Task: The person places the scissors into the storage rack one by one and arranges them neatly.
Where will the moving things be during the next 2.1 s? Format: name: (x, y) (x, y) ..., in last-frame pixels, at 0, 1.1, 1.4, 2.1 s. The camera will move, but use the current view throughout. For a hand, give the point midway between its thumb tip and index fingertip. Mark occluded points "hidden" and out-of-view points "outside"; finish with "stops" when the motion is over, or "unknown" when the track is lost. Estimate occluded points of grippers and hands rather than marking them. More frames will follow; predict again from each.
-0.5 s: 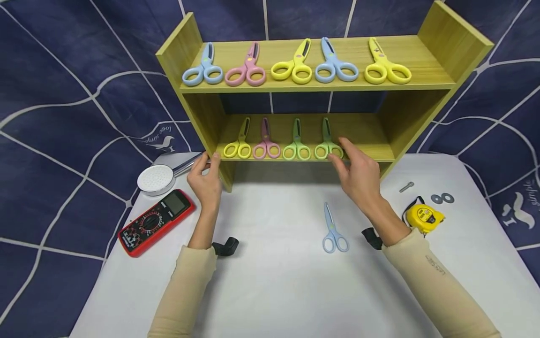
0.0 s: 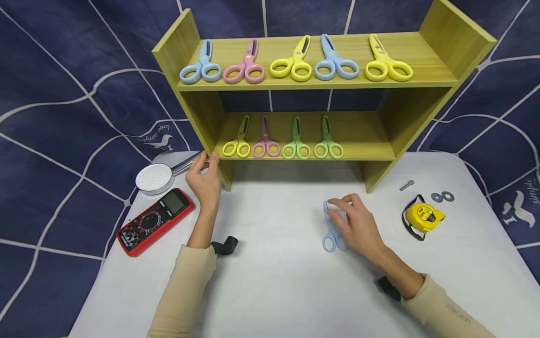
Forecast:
light blue scissors: (332, 231) (337, 242) (353, 216) (367, 170)
right hand: (329, 209) (337, 259) (350, 235) (368, 184)

